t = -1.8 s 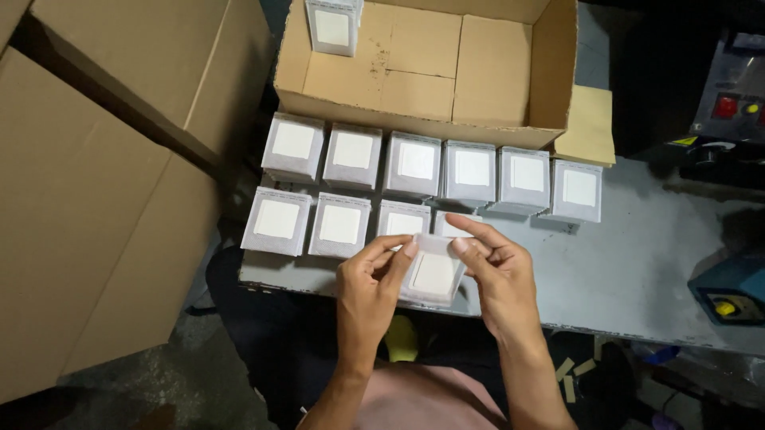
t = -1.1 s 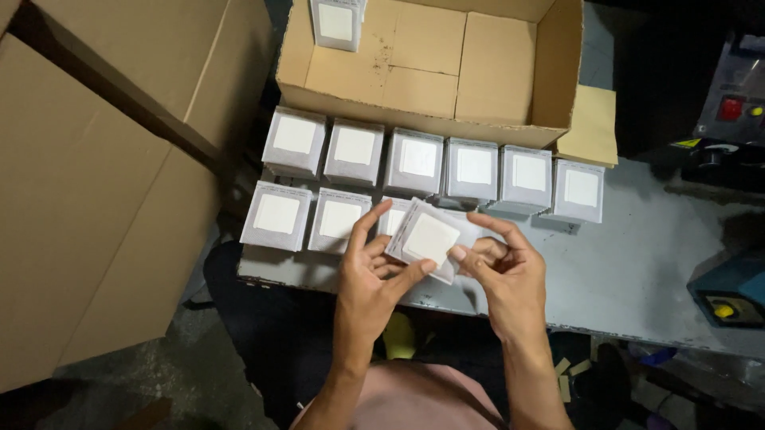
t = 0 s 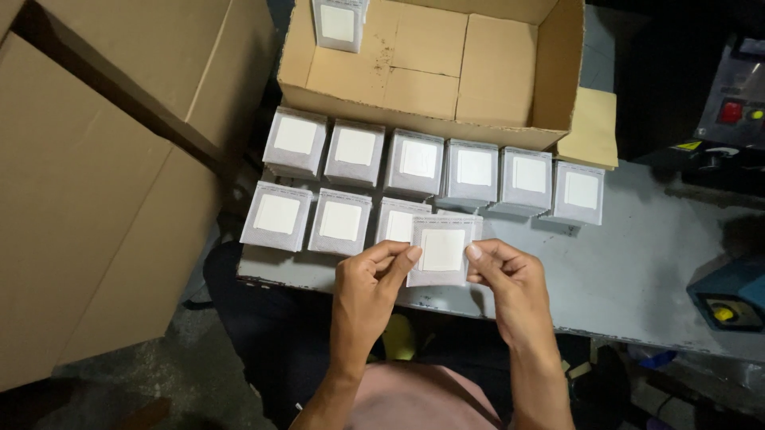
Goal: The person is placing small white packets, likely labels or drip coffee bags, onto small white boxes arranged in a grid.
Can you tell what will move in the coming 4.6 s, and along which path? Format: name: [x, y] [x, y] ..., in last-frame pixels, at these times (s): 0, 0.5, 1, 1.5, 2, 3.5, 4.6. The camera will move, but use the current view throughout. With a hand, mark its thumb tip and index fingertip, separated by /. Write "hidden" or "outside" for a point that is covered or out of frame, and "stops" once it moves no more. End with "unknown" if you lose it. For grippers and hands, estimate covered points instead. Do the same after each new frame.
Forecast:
white drip coffee bag packet: [441, 250] [447, 294] [453, 294] [489, 250] [461, 239] stops
left hand: [420, 248]/[425, 256] [447, 287]/[432, 291] [454, 318]/[441, 294] [450, 305]/[441, 263] [458, 309]/[441, 252] [465, 300]/[436, 243] [469, 314]/[443, 261]
right hand: [470, 249]/[462, 249] [462, 281]/[464, 287] [470, 302]/[475, 278] [506, 263]/[522, 230] [478, 247]/[491, 226] [482, 249]/[492, 229] [488, 248]/[494, 231]

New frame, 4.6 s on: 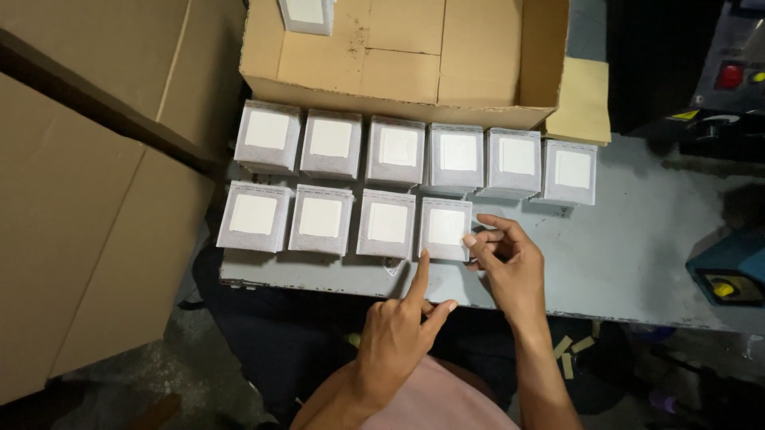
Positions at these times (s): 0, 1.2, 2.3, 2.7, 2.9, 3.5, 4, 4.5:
left hand: [453, 306]/[425, 253] [318, 279]/[312, 258] [302, 274]/[286, 250] [269, 268]/[293, 275] [256, 251]/[278, 257] outside outside outside
right hand: [469, 238]/[476, 219] [378, 279]/[382, 239] [387, 253]/[393, 225] [506, 237]/[496, 248] [509, 231]/[497, 238] [399, 37]/[392, 22] outside outside

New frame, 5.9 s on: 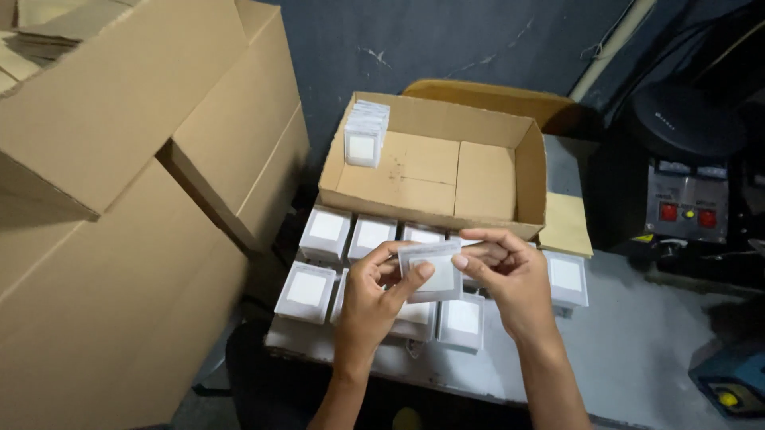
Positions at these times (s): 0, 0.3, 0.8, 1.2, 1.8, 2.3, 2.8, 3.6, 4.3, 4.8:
white drip coffee bag packet: [432, 272] [450, 308] [455, 321] [452, 315] [442, 289] [440, 303] [453, 320] [440, 337] [435, 333] [440, 323]
left hand: [434, 268]/[426, 251] [450, 287]/[447, 287] [442, 292]/[444, 303] [443, 303]/[435, 297] [440, 312]/[427, 298] [431, 304]/[421, 300] [405, 282]/[424, 278] [432, 301]/[433, 307] [417, 297]/[425, 308] [426, 313]/[417, 299]
right hand: [454, 263]/[465, 230] [464, 288]/[474, 260] [469, 293]/[473, 271] [459, 297]/[469, 268] [454, 305]/[469, 267] [445, 311]/[445, 299] [448, 326]/[458, 318] [452, 311]/[460, 285] [449, 306]/[456, 276] [443, 326]/[459, 281]

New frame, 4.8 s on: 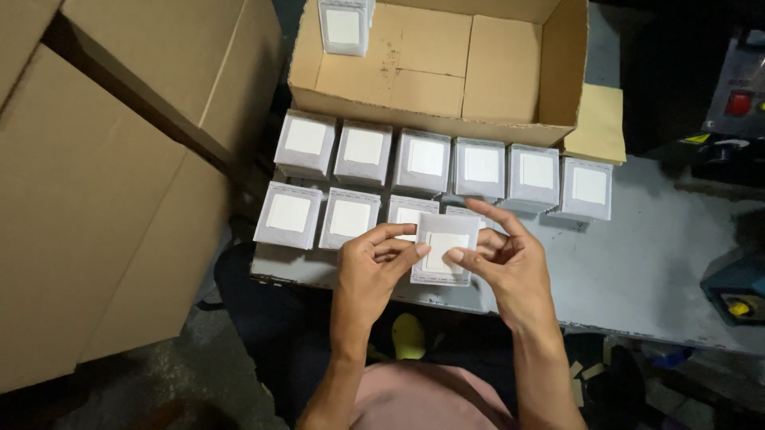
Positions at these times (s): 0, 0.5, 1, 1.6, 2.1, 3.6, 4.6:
white drip coffee bag packet: [445, 251] [447, 256] [440, 259] [471, 260] [480, 239] [469, 237] [469, 237]
left hand: [428, 245]/[418, 227] [435, 249]/[428, 244] [431, 245]/[427, 238] [459, 272]/[434, 222] [426, 249]/[422, 221] [422, 244]/[419, 219] [374, 217]/[367, 196]
right hand: [449, 257]/[470, 202] [455, 244]/[459, 229] [449, 269]/[459, 251] [510, 274]/[486, 266] [490, 253]/[492, 238] [448, 270]/[461, 229] [480, 255]/[492, 235]

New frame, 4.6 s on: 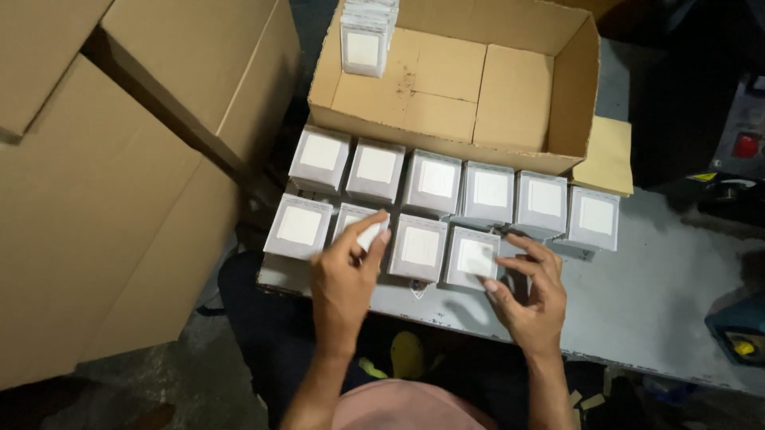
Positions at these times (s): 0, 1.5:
left hand: [384, 238]/[378, 217] [336, 43]/[356, 18]
right hand: [486, 280]/[498, 261] [381, 51]/[381, 42]

